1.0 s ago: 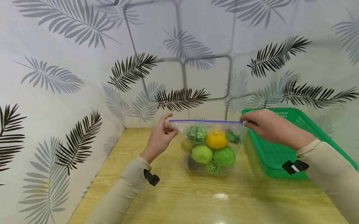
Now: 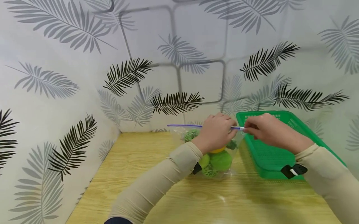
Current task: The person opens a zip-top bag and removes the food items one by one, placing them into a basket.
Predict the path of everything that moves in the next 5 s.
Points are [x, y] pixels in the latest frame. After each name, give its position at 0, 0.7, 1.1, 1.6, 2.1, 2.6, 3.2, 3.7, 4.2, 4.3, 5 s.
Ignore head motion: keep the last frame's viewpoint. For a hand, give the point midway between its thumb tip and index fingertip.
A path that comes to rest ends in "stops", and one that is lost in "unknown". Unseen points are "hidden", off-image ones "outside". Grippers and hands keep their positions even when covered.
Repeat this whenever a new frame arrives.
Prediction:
clear zip-top bag: [213, 154] [211, 152] [210, 151] [209, 150] [208, 150] [209, 151] [207, 153] [206, 155] [206, 155] [206, 155] [209, 152]
striped green squash: [191, 136] [189, 135] [197, 141] [193, 137] [193, 138] [195, 139] [194, 139] [194, 139] [198, 137] [201, 135] [246, 116]
yellow pumpkin: [218, 150] [215, 147] [213, 143] [213, 142] [212, 143] [214, 144] stops
light green apple: [204, 161] [201, 160] [199, 158] [198, 157] [198, 158] stops
left hand: [232, 127] [228, 127] [206, 124] [183, 122] [174, 123] [178, 124] [180, 125] [184, 128] [189, 137] [189, 138] [190, 140]
right hand: [240, 131] [241, 131] [240, 130] [240, 130] [241, 130] [227, 127] [200, 130] [193, 134] [195, 135] [197, 134] [239, 118]

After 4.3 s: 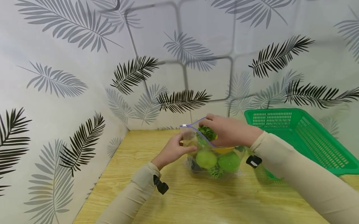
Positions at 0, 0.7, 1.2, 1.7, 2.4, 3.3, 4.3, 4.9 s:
striped green squash: [207, 134] [254, 115] [285, 142] [285, 155] stops
yellow pumpkin: [223, 150] [223, 150] [223, 150] [223, 150] [223, 150] [218, 142] [214, 139] [225, 124]
right hand: [203, 133] [247, 116] [275, 138] [280, 142] [242, 121] [215, 139] [210, 138] [222, 124]

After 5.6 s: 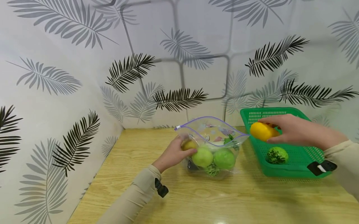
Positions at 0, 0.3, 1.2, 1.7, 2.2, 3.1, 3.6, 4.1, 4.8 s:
yellow pumpkin: [264, 131] [274, 150] [274, 157] stops
right hand: [256, 130] [264, 146] [264, 153] [246, 131] [210, 134] [216, 148] [216, 152] [217, 156] [219, 155]

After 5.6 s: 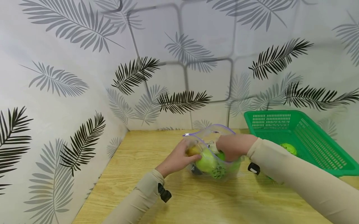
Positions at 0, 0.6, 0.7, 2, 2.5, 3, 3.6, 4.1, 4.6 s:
green chayote: [227, 160] [225, 136] [227, 135] hidden [308, 163] stops
light green apple: [206, 162] [206, 162] [206, 162] [206, 162] [206, 162] [206, 162] [205, 162] [209, 158] [220, 139]
right hand: [223, 152] [219, 133] [221, 132] unknown

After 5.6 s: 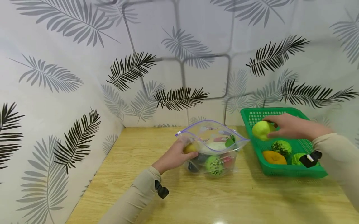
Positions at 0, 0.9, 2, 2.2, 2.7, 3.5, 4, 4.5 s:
light green apple: [263, 130] [263, 142] stops
white radish with green leaves: [216, 147] [216, 147] [216, 147] [216, 147] [207, 146] [208, 145] [209, 141] [216, 129]
right hand: [257, 128] [256, 136] [211, 139] [210, 143] [220, 151] [217, 147] [213, 140] [220, 127]

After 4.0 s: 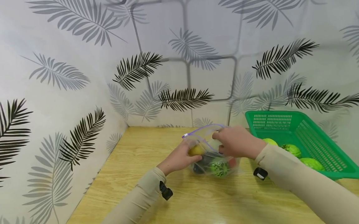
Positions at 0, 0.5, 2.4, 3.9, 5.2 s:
white radish with green leaves: [214, 142] [223, 131] [305, 152] stops
yellow lemon: [196, 151] [196, 151] [196, 151] [200, 150] [237, 131]
right hand: [218, 141] [226, 128] [285, 138] [200, 147] [235, 130]

